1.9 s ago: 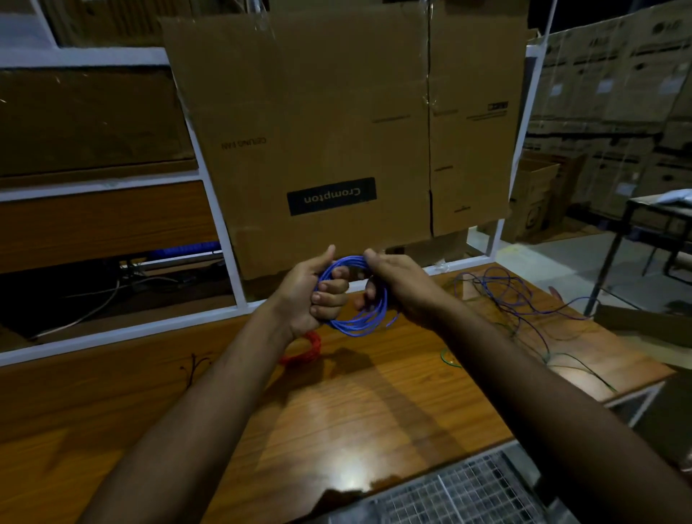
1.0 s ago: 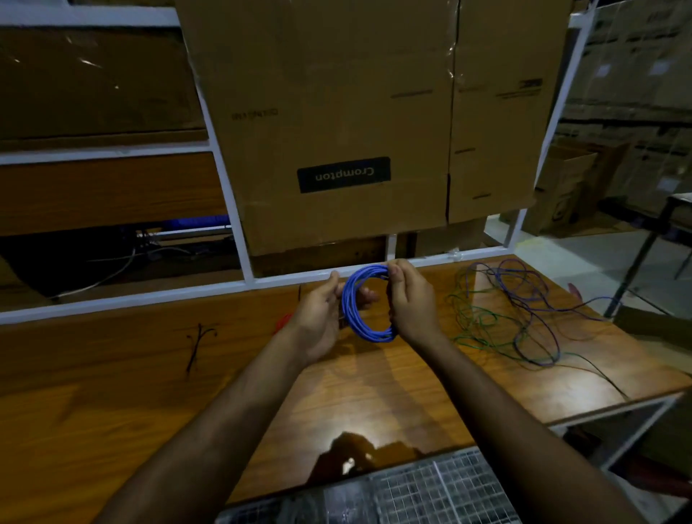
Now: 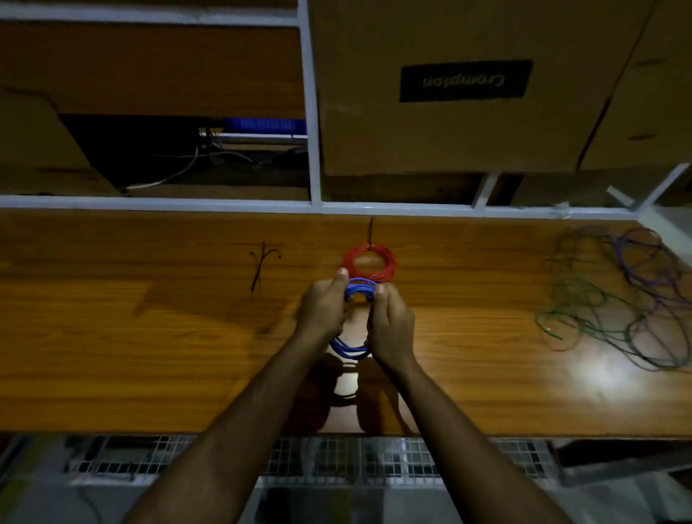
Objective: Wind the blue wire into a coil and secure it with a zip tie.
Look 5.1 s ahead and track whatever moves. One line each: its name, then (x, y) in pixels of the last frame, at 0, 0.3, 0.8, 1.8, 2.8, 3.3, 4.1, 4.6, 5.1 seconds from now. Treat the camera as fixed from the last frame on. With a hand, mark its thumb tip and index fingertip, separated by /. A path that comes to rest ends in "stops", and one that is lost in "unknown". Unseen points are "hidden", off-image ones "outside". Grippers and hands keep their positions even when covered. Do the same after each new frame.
coiled blue wire: (355, 319) (269, 303) (226, 291) (313, 290) (505, 319) (514, 332) (521, 344) (539, 357) (547, 363)
black zip tie: (263, 260) (263, 260) (262, 252) (355, 262) (519, 279) (512, 307) (542, 299) (581, 309) (576, 305)
left hand: (343, 266)/(350, 297) (265, 263)/(267, 290) (220, 255)/(214, 276) (315, 247)/(305, 274) (506, 257)/(514, 270) (525, 267)/(527, 277) (528, 279)/(530, 296) (536, 289)/(538, 304) (547, 295)/(548, 314)
right hand: (382, 283)/(366, 299) (286, 276)/(278, 292) (270, 259)/(283, 256) (363, 244)/(365, 242) (541, 244)/(542, 233) (533, 265)/(531, 245) (540, 334)/(540, 328) (595, 314)/(596, 305) (596, 310)/(594, 309)

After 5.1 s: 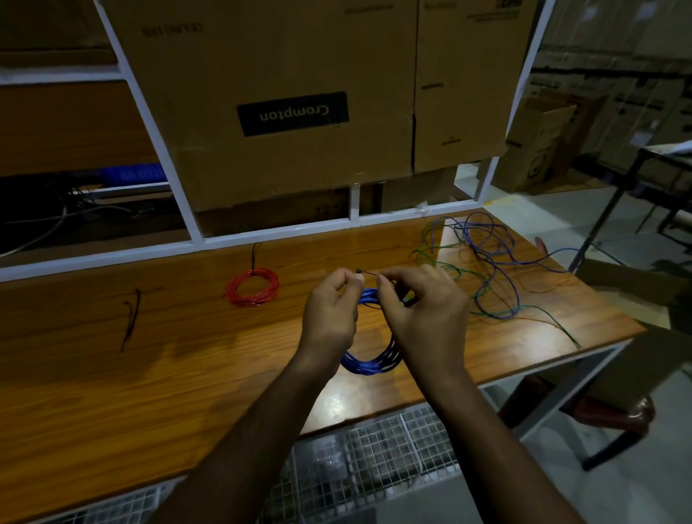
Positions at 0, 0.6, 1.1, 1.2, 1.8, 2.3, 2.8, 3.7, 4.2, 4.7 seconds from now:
coiled blue wire: (370, 332) (369, 336) (368, 331) (367, 332) (360, 327) (349, 320) (344, 315) (327, 314) (322, 314) (307, 292)
black zip tie: (370, 276) (367, 278) (368, 274) (365, 272) (357, 282) (357, 284) (363, 270) (344, 258) (322, 262) (306, 255)
left hand: (357, 274)/(365, 290) (361, 277)/(369, 294) (368, 279)/(376, 287) (367, 279)/(375, 283) (339, 271)/(353, 274) (333, 270)/(342, 276) (324, 269)/(330, 273) (309, 268)/(318, 281) (284, 288)/(297, 289) (281, 294)/(278, 284)
right hand: (383, 276)/(383, 275) (383, 282)/(387, 279) (375, 278)/(379, 275) (373, 275)/(373, 273) (365, 255)/(367, 254) (370, 262)/(377, 264) (386, 244)/(387, 247) (359, 210)/(354, 212) (342, 292)/(333, 290) (327, 275)/(318, 276)

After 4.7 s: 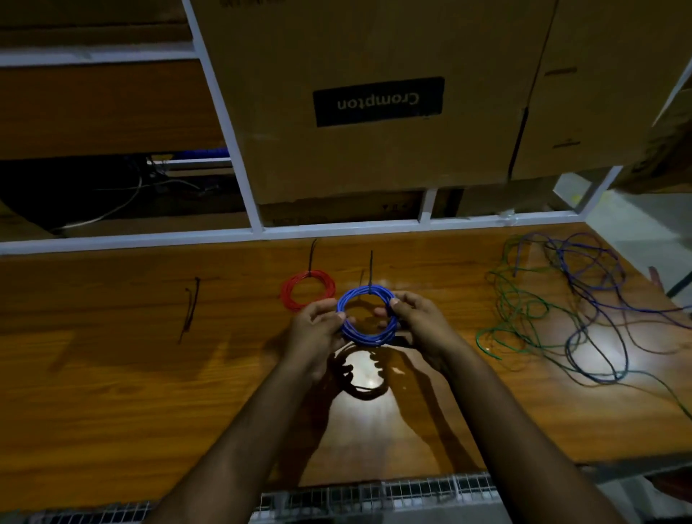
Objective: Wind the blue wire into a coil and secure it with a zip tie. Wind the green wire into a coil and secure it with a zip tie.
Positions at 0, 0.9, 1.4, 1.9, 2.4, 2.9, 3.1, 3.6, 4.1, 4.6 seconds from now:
coiled blue wire: (368, 316) (366, 277) stops
black zip tie: (371, 271) (369, 248) stops
green wire: (521, 313) (521, 313) (521, 313) (531, 318) (461, 337) (454, 341) (426, 342) (385, 379) (412, 362) (493, 405)
left hand: (340, 316)/(338, 302) (347, 268)/(350, 272) (376, 300)/(370, 278) (422, 360)/(424, 333) (422, 380)/(408, 370) (391, 358)/(395, 382) (358, 355)/(358, 377) (328, 310)/(326, 347) (345, 208)/(359, 255) (299, 163)/(287, 197)
right hand: (393, 300)/(382, 299) (382, 266)/(386, 267) (412, 301)/(410, 284) (487, 358)/(494, 354) (459, 381)/(457, 393) (437, 399)/(432, 402) (415, 407)/(407, 393) (360, 343)/(345, 357) (397, 376)/(385, 384) (451, 406)/(442, 416)

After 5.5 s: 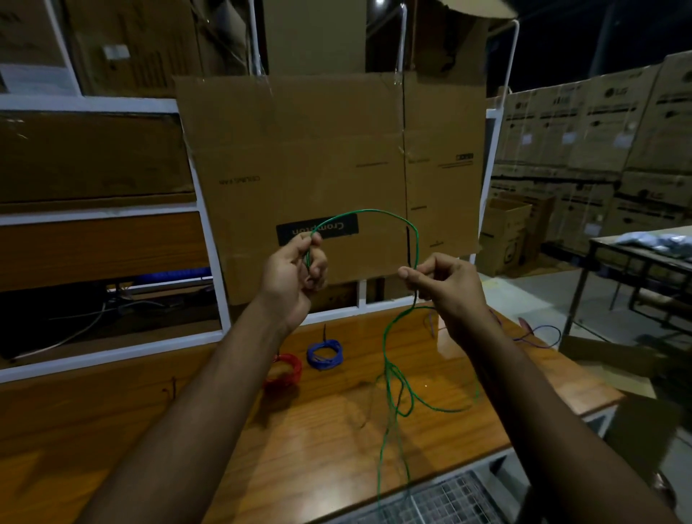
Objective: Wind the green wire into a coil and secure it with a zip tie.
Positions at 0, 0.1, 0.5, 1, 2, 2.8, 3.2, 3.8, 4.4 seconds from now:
green wire: (394, 362) (394, 361) (391, 358) (388, 355) (352, 332) (316, 325) (354, 313) (340, 328) (365, 327)
left hand: (307, 240)/(321, 245) (307, 240)/(322, 243) (326, 250)/(335, 271) (361, 305)/(342, 279) (345, 270)/(328, 254) (320, 236)/(298, 200) (355, 258)/(347, 224) (317, 238)/(317, 225) (333, 225)/(322, 216)
right hand: (400, 272)/(415, 280) (399, 273)/(416, 279) (410, 260)/(406, 269) (419, 256)/(408, 261) (407, 313)/(406, 318) (448, 363)/(445, 369) (365, 282)/(389, 266) (461, 361)/(423, 370) (376, 307)/(360, 313)

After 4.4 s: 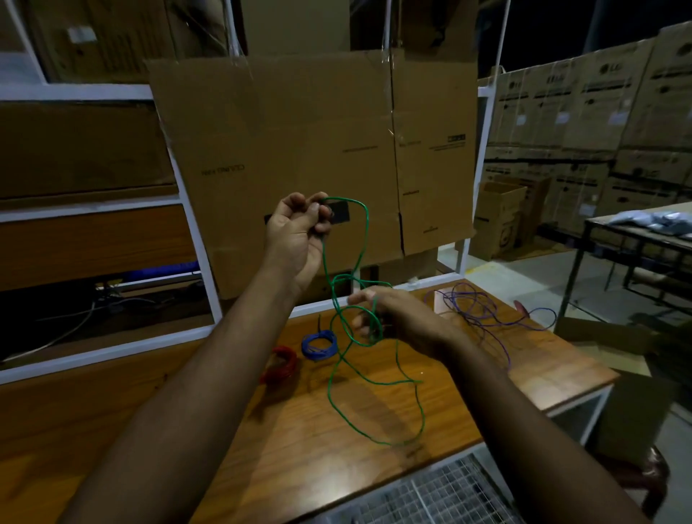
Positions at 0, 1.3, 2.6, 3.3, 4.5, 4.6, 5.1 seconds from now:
green wire: (355, 319) (344, 305) (366, 324) (344, 320) (365, 355) (361, 349) (368, 379)
left hand: (318, 212)/(305, 204) (278, 208)/(255, 203) (271, 227)/(250, 221) (266, 186)/(241, 183) (283, 234)/(268, 231) (290, 232)/(276, 230) (312, 266)/(312, 265)
right hand: (365, 297)/(349, 304) (426, 282)/(428, 275) (370, 302)/(312, 321) (411, 448)/(419, 479) (403, 294)/(382, 354) (392, 293)/(367, 326) (399, 260)/(405, 290)

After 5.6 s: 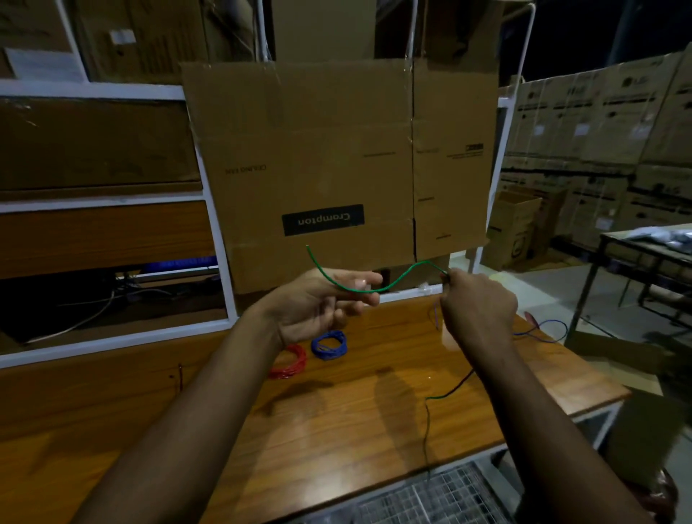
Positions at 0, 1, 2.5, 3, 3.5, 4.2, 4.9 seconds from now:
green wire: (432, 292) (420, 290) (399, 338) (417, 286) (401, 237) (378, 245) (385, 247)
left hand: (366, 281)/(380, 280) (302, 217)/(305, 237) (373, 206)/(362, 236) (356, 214)/(362, 240) (329, 183)/(337, 198) (336, 178)/(346, 191) (347, 179)/(363, 199)
right hand: (452, 279)/(448, 290) (423, 299)/(424, 315) (385, 193)/(384, 215) (412, 201)/(398, 226) (418, 229)/(413, 256) (374, 291)/(373, 300) (360, 226)/(367, 219)

